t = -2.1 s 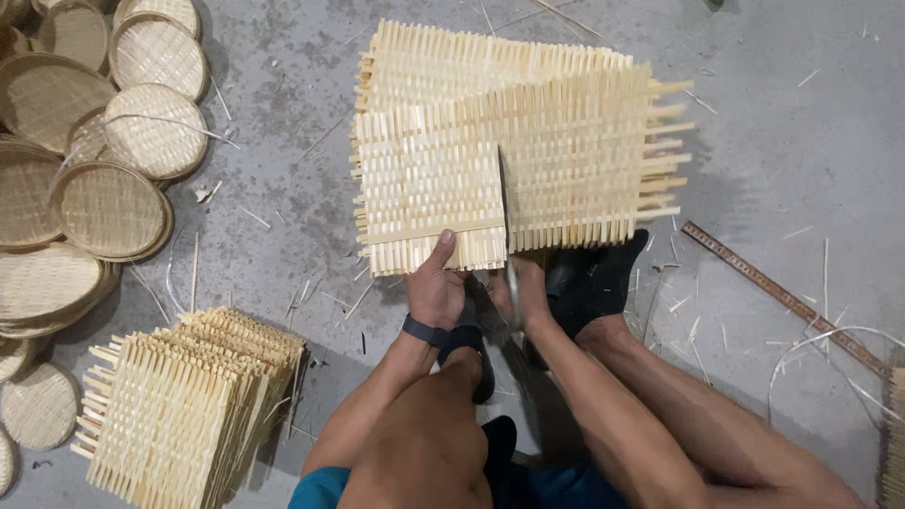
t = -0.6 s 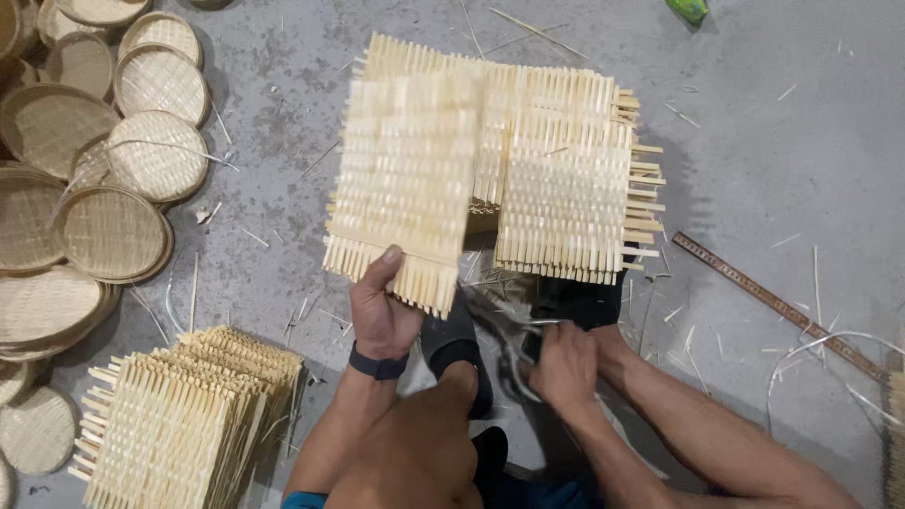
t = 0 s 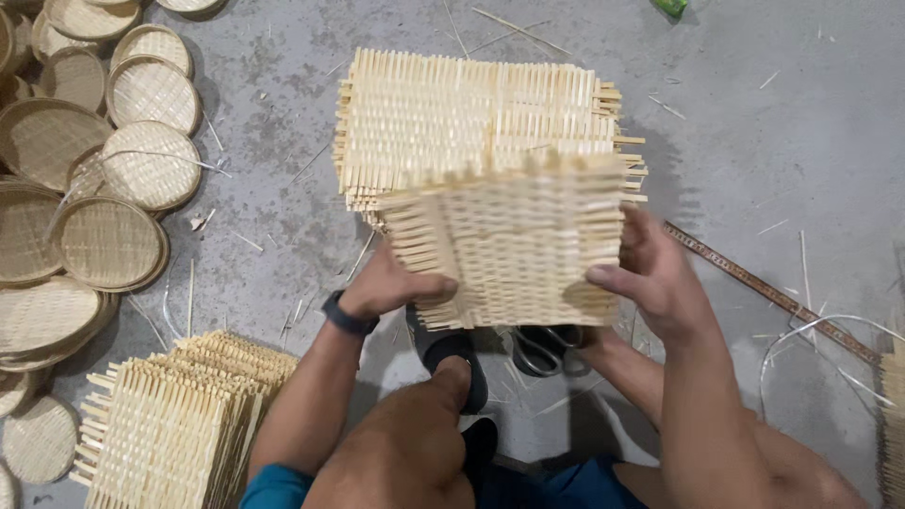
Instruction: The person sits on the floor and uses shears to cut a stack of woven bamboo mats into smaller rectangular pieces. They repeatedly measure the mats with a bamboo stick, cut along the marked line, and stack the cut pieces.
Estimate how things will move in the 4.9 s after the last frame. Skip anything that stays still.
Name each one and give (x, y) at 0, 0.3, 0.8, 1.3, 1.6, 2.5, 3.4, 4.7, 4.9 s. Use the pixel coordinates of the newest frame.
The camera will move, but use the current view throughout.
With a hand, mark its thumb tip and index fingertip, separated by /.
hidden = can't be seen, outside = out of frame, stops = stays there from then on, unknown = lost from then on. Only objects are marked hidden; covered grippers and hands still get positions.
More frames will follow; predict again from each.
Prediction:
bamboo measuring stick: (445, 254) (492, 205) (457, 192) (460, 192) (416, 251) (267, 455) (536, 296) (561, 259) (573, 264)
square woven bamboo mat pieces: (509, 243) (543, 251) (576, 194) (545, 186) (309, 182) hidden hidden hidden hidden
square woven bamboo mat pieces with long fringe: (563, 139) (563, 139) (532, 172) (516, 190) (135, 254) hidden hidden hidden hidden
woven bamboo mats: hidden hidden (430, 141) (430, 141) (430, 141) (430, 141) (434, 115) (434, 144) (459, 161)
left hand: (448, 284)/(447, 236) (474, 243)/(442, 183) (474, 209)/(460, 216) (489, 220)/(482, 211) (302, 300)/(292, 307) (270, 427)/(281, 412) (367, 161)/(332, 144) (370, 252)/(352, 209) (400, 253)/(384, 210)
right hand: (583, 269)/(601, 217) (566, 293)/(571, 248) (569, 247)/(569, 238) (550, 244)/(543, 235) (606, 320)/(594, 329) (606, 322)/(607, 328) (533, 257)/(524, 267) (567, 220)/(566, 219) (586, 230)/(582, 221)

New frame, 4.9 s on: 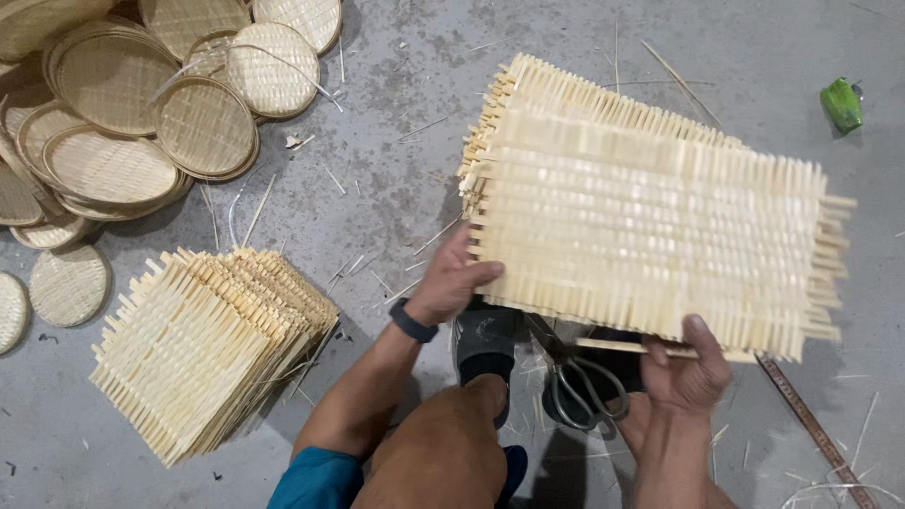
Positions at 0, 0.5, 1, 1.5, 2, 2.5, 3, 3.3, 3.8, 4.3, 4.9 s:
large metal shears: (566, 365) (566, 365) (566, 365) (566, 365) (534, 324) (559, 362) (556, 375) stops
bamboo measuring stick: (662, 351) (638, 344) (560, 283) (485, 225) (501, 239) (497, 239) (510, 248) stops
woven bamboo mats: (653, 233) (678, 220) (594, 198) (585, 187) (583, 207) (597, 219) (596, 228) (599, 220) stops
left hand: (500, 268)/(496, 218) (528, 231)/(521, 204) (494, 238)/(489, 221) (504, 242)/(515, 237) (494, 249)/(495, 235) (492, 239)/(489, 233) (465, 234)/(432, 220) (472, 237)/(439, 222) (472, 234)/(438, 214) (474, 237)/(448, 211) (464, 234)/(451, 228)
right hand: (692, 325)/(689, 313) (690, 302)/(685, 315) (605, 288)/(596, 267) (488, 224)/(489, 218) (539, 328)/(556, 321) (580, 403)/(588, 380) (576, 317)/(572, 318) (556, 307)/(547, 309) (549, 308)/(540, 310) stops

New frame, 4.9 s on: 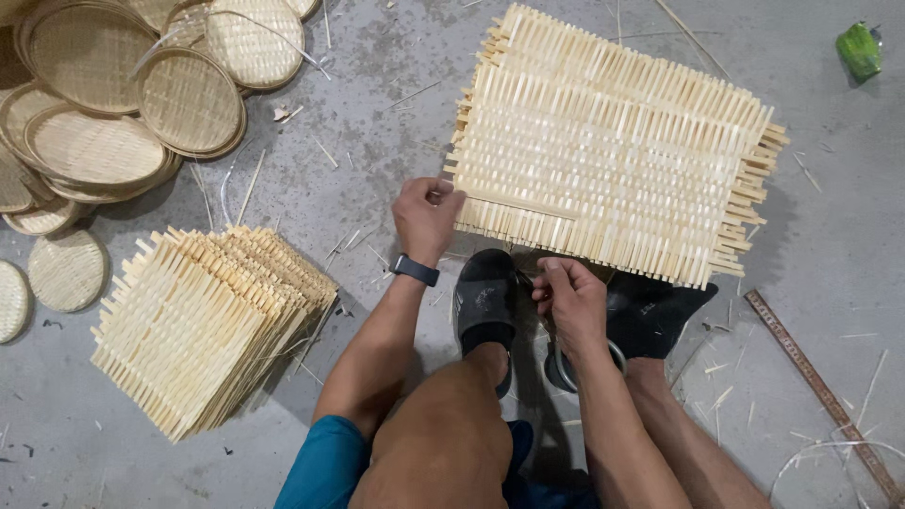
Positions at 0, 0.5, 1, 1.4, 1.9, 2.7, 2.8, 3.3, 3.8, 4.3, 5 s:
large metal shears: (554, 344) (554, 344) (554, 344) (554, 344) (554, 344) (554, 344) (554, 344) (554, 344) (554, 344) (554, 344) (548, 311)
bamboo measuring stick: (512, 204) (508, 192) (758, 318) (667, 278) (666, 268) (720, 343) (724, 333) (664, 267) (614, 298) (492, 203) (516, 210)
woven bamboo mats: (597, 173) (597, 177) (677, 183) (631, 175) (615, 166) (669, 196) (671, 194) (603, 162) (601, 157) (590, 171) (592, 178)
left hand: (461, 195)/(447, 189) (482, 166)/(468, 162) (513, 218)/(505, 198) (474, 206)/(454, 189) (474, 205)/(451, 174) (493, 236)/(485, 210) (488, 230)/(477, 207) (469, 195)/(450, 178) (476, 187)/(470, 174) (489, 216)/(493, 206) (503, 199)/(502, 196)
right hand: (551, 261)/(538, 266) (545, 209)/(555, 207) (712, 269)/(711, 252) (633, 241)/(641, 234) (627, 236)/(635, 234) (688, 303)/(686, 297) (678, 289)/(679, 290) (629, 235)/(638, 240) (623, 250)/(614, 263) (529, 209)/(531, 196) (553, 316)/(566, 305)

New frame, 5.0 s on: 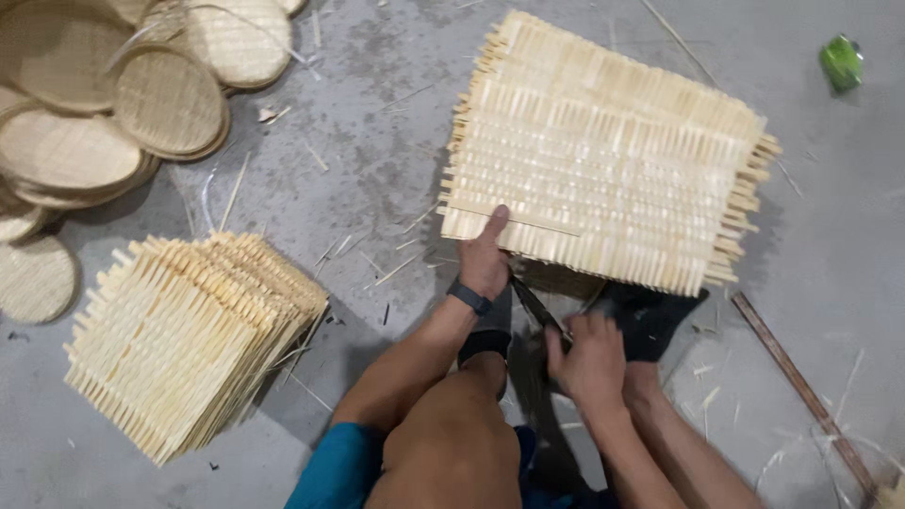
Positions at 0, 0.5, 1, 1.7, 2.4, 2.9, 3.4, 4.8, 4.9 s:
large metal shears: (549, 322) (553, 364) (570, 329) (561, 321) (578, 287) (571, 275) (597, 269) (585, 210) (591, 220)
woven bamboo mats: (591, 187) (588, 191) (600, 197) (610, 181) (605, 189) (596, 186) (620, 185) (537, 175) (536, 177)
left hand: (502, 208)/(499, 204) (499, 209)/(485, 195) (507, 213)/(493, 201) (539, 236)/(539, 232) (540, 231)/(540, 235) (538, 232)/(541, 233) (553, 217)/(558, 212) (545, 212)/(550, 206) (543, 211)/(552, 205)
right hand: (554, 328)/(567, 316) (555, 399)/(575, 403) (565, 337)/(539, 348) (543, 330)/(541, 347) (556, 288)/(554, 304) (556, 282)/(552, 288) (568, 273)/(565, 286) (567, 231)/(568, 231) (572, 236)/(568, 240)

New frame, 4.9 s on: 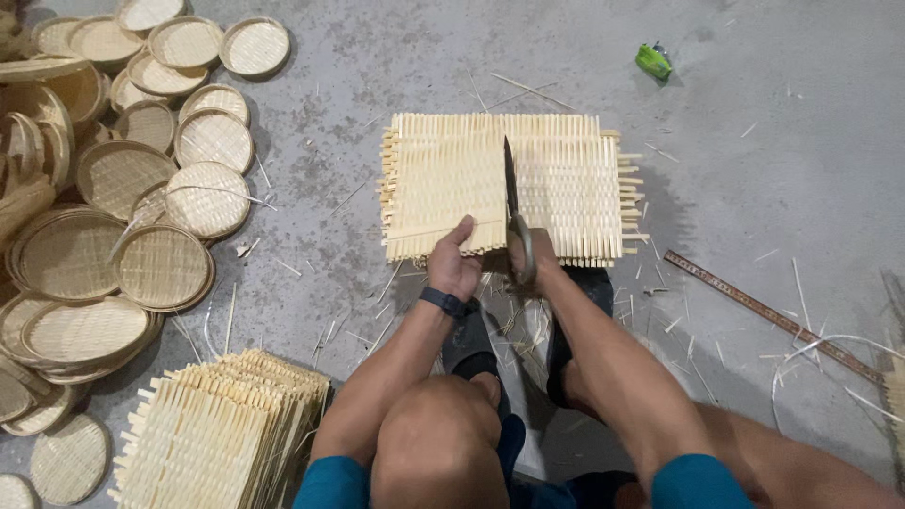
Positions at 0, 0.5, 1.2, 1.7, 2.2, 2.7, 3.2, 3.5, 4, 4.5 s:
large metal shears: (516, 219) (751, 190) (635, 330) stops
bamboo measuring stick: (444, 229) (334, 151) (469, 147) (526, 145) (548, 121) (210, 238) (297, 304) (320, 305) (543, 261) (634, 235)
woven bamboo mats: (450, 195) (395, 131) (638, 171) (593, 173) (613, 158) (233, 159) (270, 242) (280, 245) stops
square woven bamboo mat pieces with long fringe: (573, 198) (573, 198) (573, 198) (573, 198) (620, 148) (238, 162) (273, 245) hidden hidden hidden
bunch of long woven bamboo mats: hidden hidden hidden (488, 145) (488, 145) (488, 145) (488, 145) (488, 145) (488, 145) (508, 147)
left hand: (466, 219)/(475, 215) (388, 201)/(379, 190) (523, 131)/(530, 140) (534, 187)/(520, 190) (558, 170)/(547, 167) (239, 204)/(240, 210) (291, 269)/(299, 272) (313, 276)/(325, 280) (507, 277)/(492, 261) (405, 186)/(390, 181)
right hand: (508, 238)/(510, 244) (718, 241)/(775, 212) (670, 209)/(658, 191) (604, 227)/(608, 230) (640, 220)/(623, 219) (578, 248)/(567, 250) (606, 287)/(599, 292) (583, 289)/(577, 296) (549, 244)/(539, 245) (616, 220)/(616, 222)

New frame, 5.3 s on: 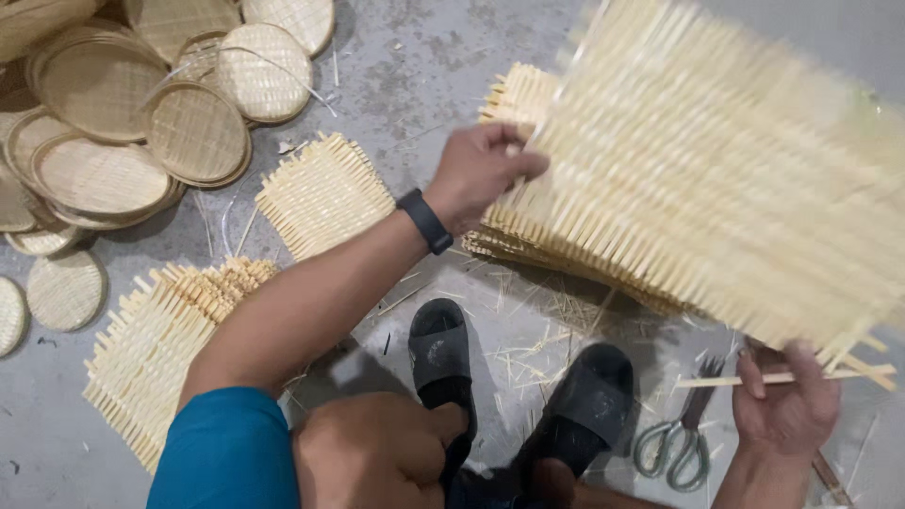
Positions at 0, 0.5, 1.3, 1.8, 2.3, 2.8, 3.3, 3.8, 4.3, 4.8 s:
bamboo measuring stick: (785, 376) (740, 341) (704, 346) (704, 348) (702, 344) (713, 378) (650, 376) (649, 355) (644, 319) (664, 354)
bunch of long woven bamboo mats: (721, 177) (648, 195) (625, 192) (627, 191) (629, 180) (715, 180) (623, 224) (644, 240) (654, 230) (670, 212)
left hand: (543, 165)/(538, 150) (504, 183)/(487, 175) (499, 173)/(484, 172) (506, 180)/(502, 160) (522, 180)/(507, 153) (548, 213)/(541, 147) (502, 207)/(504, 198) (502, 242)/(513, 223) (490, 260)/(497, 238) (470, 256)/(463, 235)
right hand: (802, 350)/(798, 332) (710, 314)/(725, 303) (701, 307)/(703, 307) (711, 303)/(707, 306) (720, 291)/(710, 296) (747, 336)/(720, 337) (672, 328)/(637, 327) (674, 310)/(646, 300) (647, 275)/(639, 281) (651, 318)/(645, 319)

